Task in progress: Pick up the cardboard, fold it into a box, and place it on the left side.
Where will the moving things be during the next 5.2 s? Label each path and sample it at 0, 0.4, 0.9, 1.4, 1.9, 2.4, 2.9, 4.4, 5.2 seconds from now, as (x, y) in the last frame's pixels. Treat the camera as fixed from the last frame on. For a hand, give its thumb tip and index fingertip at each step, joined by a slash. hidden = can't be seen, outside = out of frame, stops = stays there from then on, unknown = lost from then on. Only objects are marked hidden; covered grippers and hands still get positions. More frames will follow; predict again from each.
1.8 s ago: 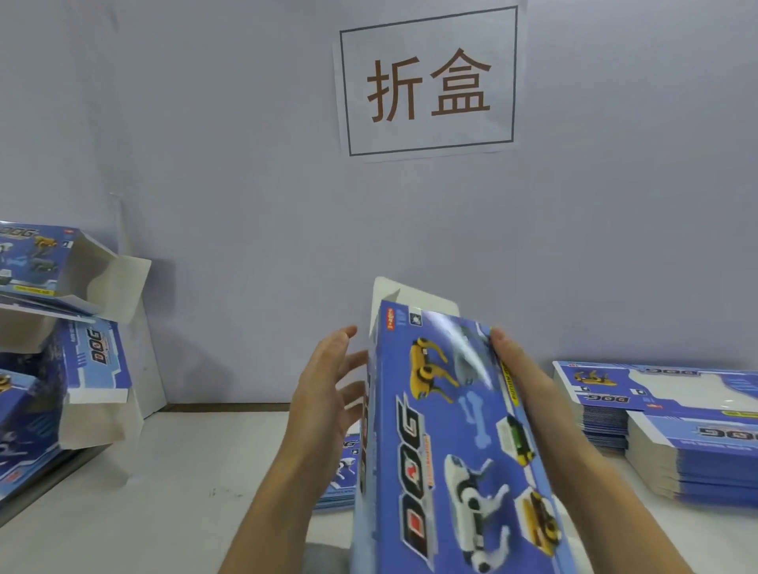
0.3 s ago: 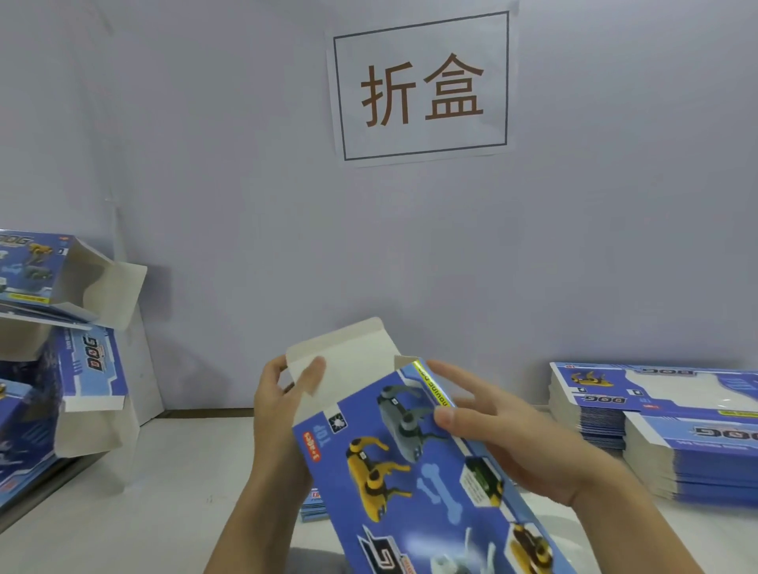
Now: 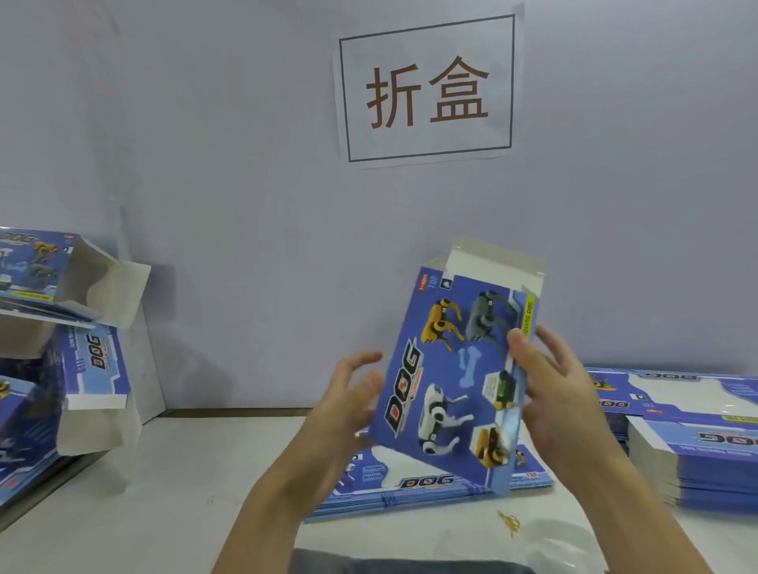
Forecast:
blue DOG toy cardboard box: (456, 373) (453, 426) (75, 163) hidden hidden hidden hidden hidden hidden
blue DOG toy cardboard box: (415, 473) (415, 473) (415, 473) (414, 464) (399, 382) (453, 390) (436, 380) (457, 355) (362, 342)
left hand: (392, 374)/(389, 355) (344, 412)/(381, 402) (283, 344)/(277, 321) (383, 485)/(377, 467) (365, 411)/(364, 416) (465, 423)/(469, 419) (353, 355)/(350, 331) (441, 370)/(398, 325) (379, 343)/(308, 347)
right hand: (516, 339)/(520, 318) (547, 396)/(546, 391) (517, 424)/(500, 417) (491, 450)/(473, 434) (463, 418)/(446, 418) (496, 388)/(485, 376) (472, 365)/(483, 329) (470, 360)/(465, 337) (437, 337)/(432, 323)

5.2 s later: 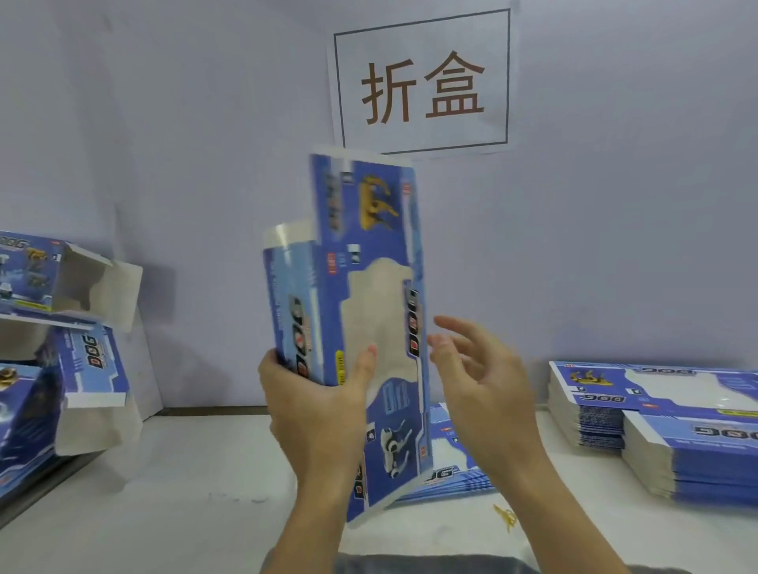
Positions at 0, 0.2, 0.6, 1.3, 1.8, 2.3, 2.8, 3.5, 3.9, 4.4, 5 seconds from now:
blue DOG toy cardboard box: (355, 337) (453, 315) (485, 344) (441, 401) (423, 409) (425, 414) (422, 431) (411, 427) (462, 399) (450, 471) (465, 495)
left hand: (374, 340)/(303, 343) (451, 379)/(395, 326) (453, 364)/(434, 329) (445, 359)/(385, 292) (416, 325)/(378, 284) (391, 313)/(376, 307) (357, 332)/(353, 284) (310, 323)/(332, 300) (320, 318)/(342, 302) (332, 347)/(332, 340) (392, 387)/(384, 368)
right hand: (432, 332)/(427, 318) (407, 340)/(433, 311) (485, 356)/(490, 317) (471, 329)/(516, 255) (445, 337)/(461, 280) (479, 296)/(432, 299) (462, 332)/(450, 287) (448, 337)/(437, 284) (524, 298)/(535, 251) (431, 403)/(458, 439) (443, 386)/(437, 376)

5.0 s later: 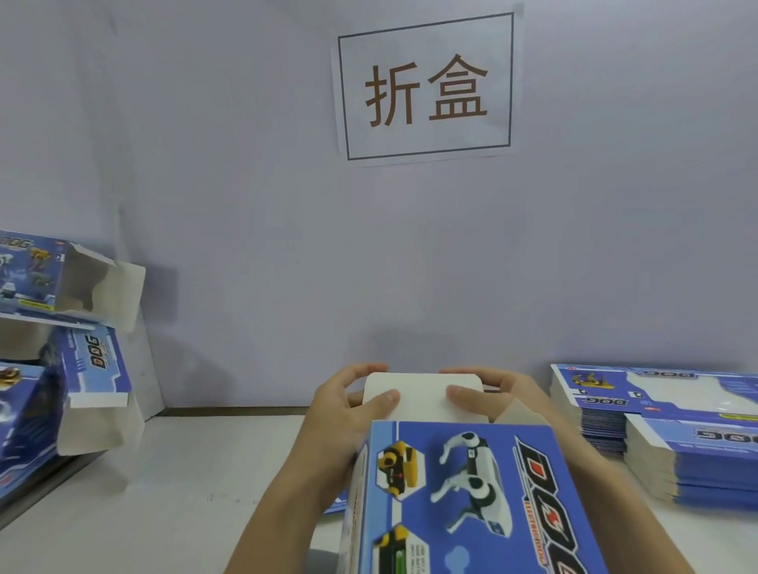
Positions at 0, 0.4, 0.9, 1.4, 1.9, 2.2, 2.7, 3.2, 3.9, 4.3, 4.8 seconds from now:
blue DOG toy cardboard box: (468, 497) (475, 496) (460, 468) (448, 396) (462, 424) (454, 438) (427, 437) (422, 435) stops
left hand: (395, 388)/(387, 370) (392, 390)/(386, 385) (322, 362)/(311, 361) (402, 325)/(345, 255) (428, 357)/(406, 328) (376, 338)/(385, 357) (359, 327)/(377, 322) (372, 330)/(378, 315) (372, 329)/(378, 322) (372, 331)/(375, 320) (381, 336)/(397, 327)
right hand: (446, 388)/(440, 378) (450, 404)/(439, 386) (444, 365)/(422, 354) (482, 338)/(501, 255) (504, 299)/(464, 314) (467, 323)/(467, 347) (474, 343)/(454, 328) (468, 328)/(449, 311) (470, 331)/(451, 324) (468, 328)/(459, 303) (472, 349)/(451, 341)

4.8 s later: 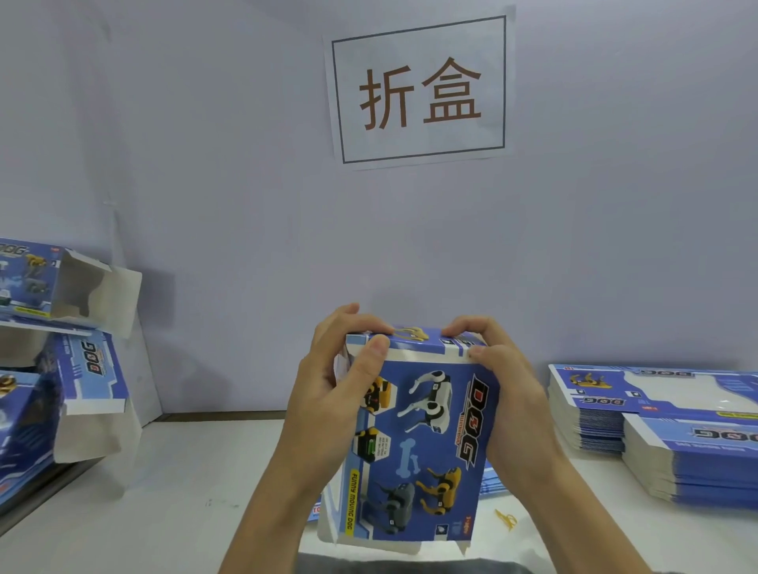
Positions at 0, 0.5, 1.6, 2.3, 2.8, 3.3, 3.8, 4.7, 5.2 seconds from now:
blue DOG toy cardboard box: (415, 438) (421, 438) (418, 429) (343, 334) (436, 407) (400, 469) (405, 477) (410, 468) (407, 488)
left hand: (376, 339)/(392, 330) (363, 330)/(405, 328) (425, 375)/(400, 337) (271, 346)/(284, 363) (357, 342)/(335, 320) (372, 369)/(372, 374) (353, 380)/(347, 344) (333, 347)/(355, 336) (368, 400)/(369, 388)
right hand: (468, 351)/(446, 343) (471, 355)/(455, 350) (438, 353)/(441, 333) (394, 376)/(425, 356) (462, 375)/(518, 296) (427, 397)/(415, 356) (432, 385)/(434, 359) (431, 376)/(448, 335) (440, 354)/(425, 391)

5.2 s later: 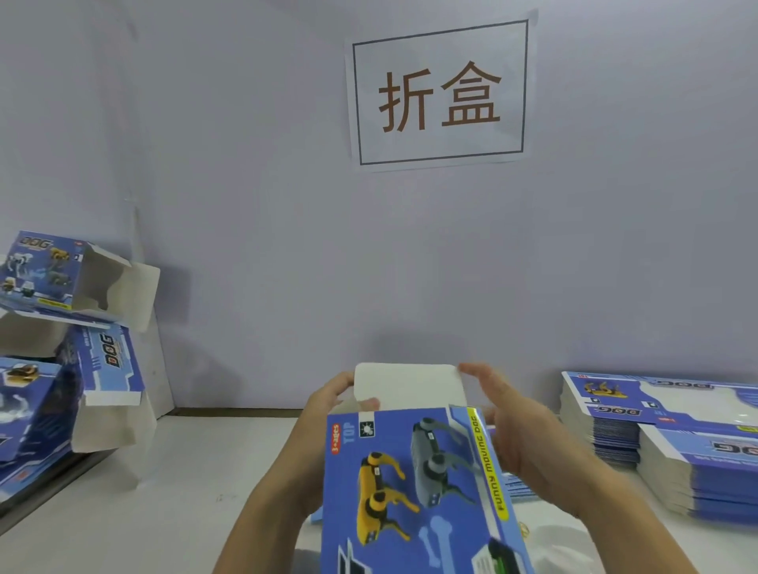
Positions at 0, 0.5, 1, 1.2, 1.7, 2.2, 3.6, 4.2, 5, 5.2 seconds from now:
blue DOG toy cardboard box: (420, 491) (448, 501) (452, 505) (459, 504) (475, 484) (468, 451) (450, 507) (452, 503) (472, 491) (426, 398)
left hand: (383, 401)/(384, 389) (393, 391)/(397, 369) (405, 375)/(402, 347) (405, 383)/(403, 372) (422, 353)/(437, 346) (417, 357)/(421, 339) (395, 386)/(399, 381) (385, 390)/(392, 389) (409, 464)/(419, 420) (371, 385)/(365, 329)
right hand: (456, 357)/(439, 394) (458, 381)/(449, 371) (459, 360)/(451, 345) (460, 371)/(455, 368) (532, 336)/(538, 332) (513, 324)/(464, 325) (459, 393)/(454, 381) (457, 382)/(445, 390) (592, 441)/(531, 383) (573, 429)/(550, 403)

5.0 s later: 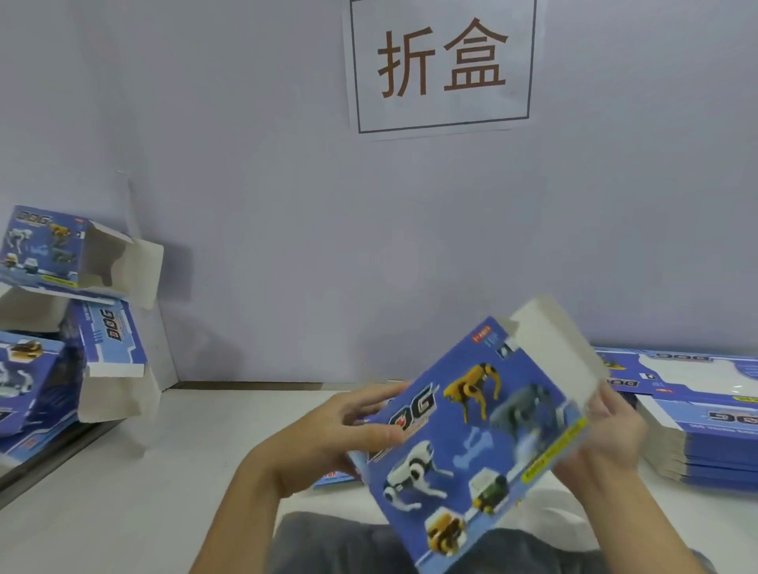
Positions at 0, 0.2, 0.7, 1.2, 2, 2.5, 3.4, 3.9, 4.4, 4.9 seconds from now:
blue DOG toy cardboard box: (468, 440) (423, 356) (117, 222) (264, 415) stops
blue DOG toy cardboard box: (334, 477) (334, 477) (334, 477) (422, 424) (453, 355) (438, 349) (489, 310) (440, 339) (419, 354) (480, 370)
left hand: (407, 430)/(418, 389) (370, 353)/(364, 299) (430, 460)/(402, 393) (390, 446)/(392, 442) (401, 343)/(367, 315) (390, 331)/(368, 309) (410, 373)/(433, 329) (469, 370)/(432, 318) (384, 374)/(389, 288) (424, 416)/(481, 350)
right hand: (589, 410)/(531, 354) (571, 399)/(548, 374) (524, 400)/(507, 390) (499, 423)/(485, 408) (514, 355)/(491, 350) (482, 338)/(485, 313) (515, 327)/(462, 313) (444, 373)/(419, 349) (434, 396)/(411, 337) (456, 396)/(450, 337)

